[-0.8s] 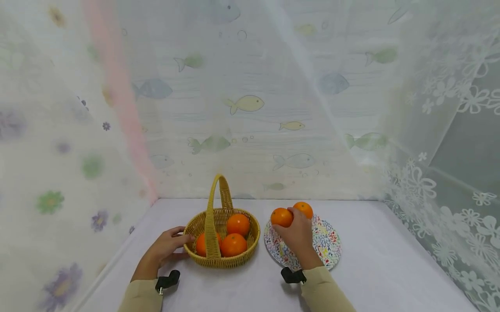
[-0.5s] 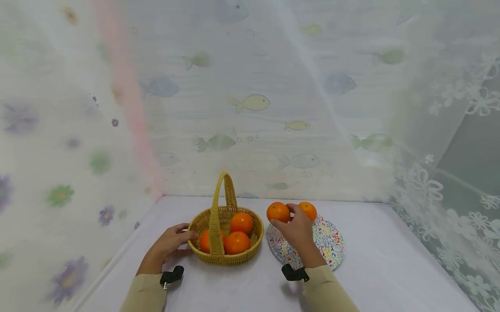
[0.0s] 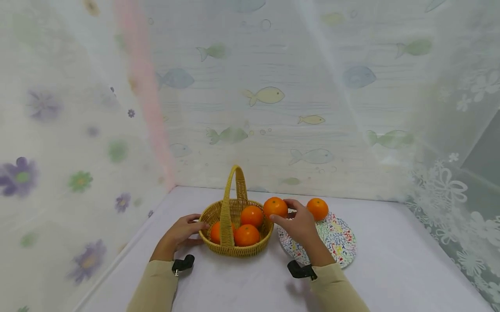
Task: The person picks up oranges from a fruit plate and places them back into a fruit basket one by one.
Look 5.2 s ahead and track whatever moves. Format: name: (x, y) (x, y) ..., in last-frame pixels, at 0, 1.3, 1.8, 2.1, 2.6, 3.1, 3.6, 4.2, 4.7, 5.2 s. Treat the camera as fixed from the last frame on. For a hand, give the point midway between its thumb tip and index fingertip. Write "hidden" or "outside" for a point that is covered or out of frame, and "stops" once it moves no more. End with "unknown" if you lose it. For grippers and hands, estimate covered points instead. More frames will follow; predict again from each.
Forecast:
orange: (275, 210) (258, 219) (257, 221) stops
right hand: (274, 208) (258, 218) (258, 219) (257, 220) (260, 216) (280, 206) (300, 198) (311, 202) (314, 206) (316, 204)

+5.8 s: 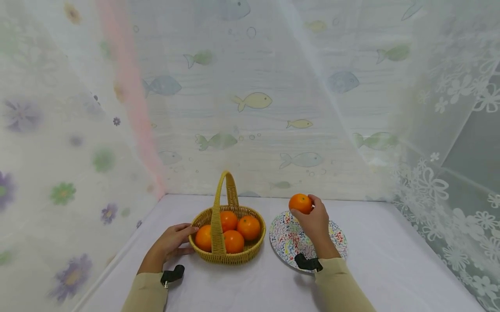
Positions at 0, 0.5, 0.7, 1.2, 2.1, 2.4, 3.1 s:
orange: (301, 205) (293, 205) (289, 205) (272, 208) (236, 216) (233, 216) (233, 218)
right hand: (300, 202) (293, 202) (288, 203) (269, 206) (234, 212) stops

